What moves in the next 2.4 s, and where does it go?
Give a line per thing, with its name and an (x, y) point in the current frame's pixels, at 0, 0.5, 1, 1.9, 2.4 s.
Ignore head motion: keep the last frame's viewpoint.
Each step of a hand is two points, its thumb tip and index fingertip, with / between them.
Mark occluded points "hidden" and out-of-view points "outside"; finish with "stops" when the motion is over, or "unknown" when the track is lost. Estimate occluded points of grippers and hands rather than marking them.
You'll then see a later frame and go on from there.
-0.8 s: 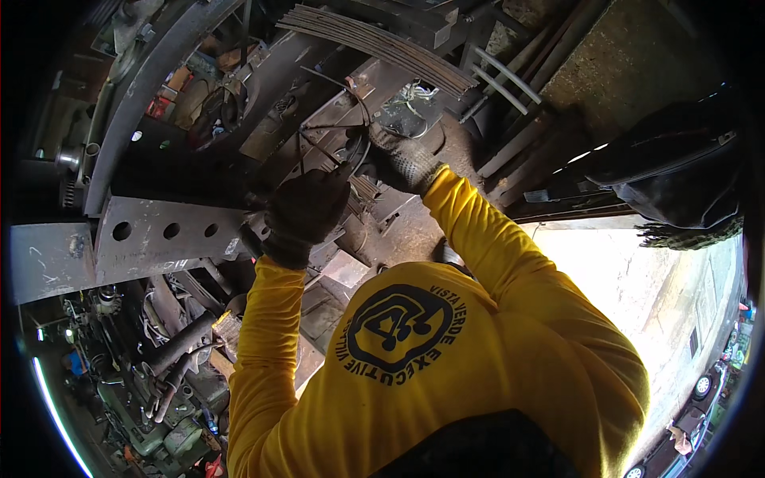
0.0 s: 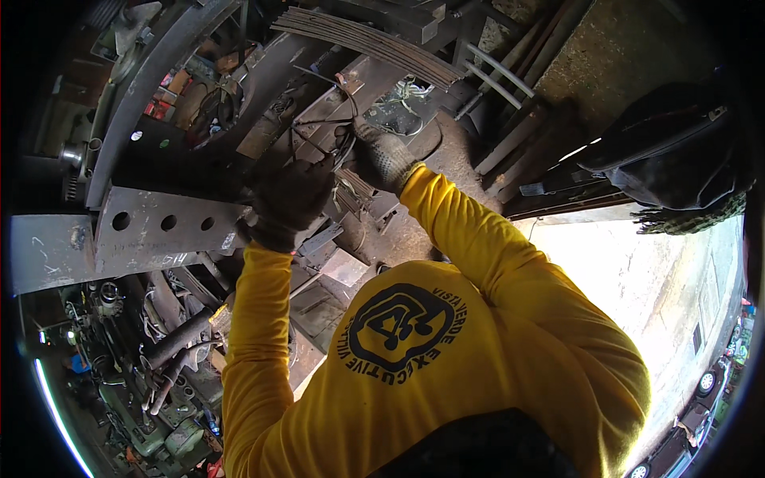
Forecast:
curved thin metal rod: (356, 117) (355, 113) (356, 114) (232, 145) (214, 181)
left hand: (330, 174)/(330, 162) (334, 172)/(335, 157) (339, 171)/(336, 155) (186, 227)/(239, 191) (207, 241)/(229, 213)
right hand: (360, 117)/(343, 125) (349, 137)/(341, 130) (360, 112)/(342, 124) (387, 81)/(383, 98) (346, 80)/(358, 110)

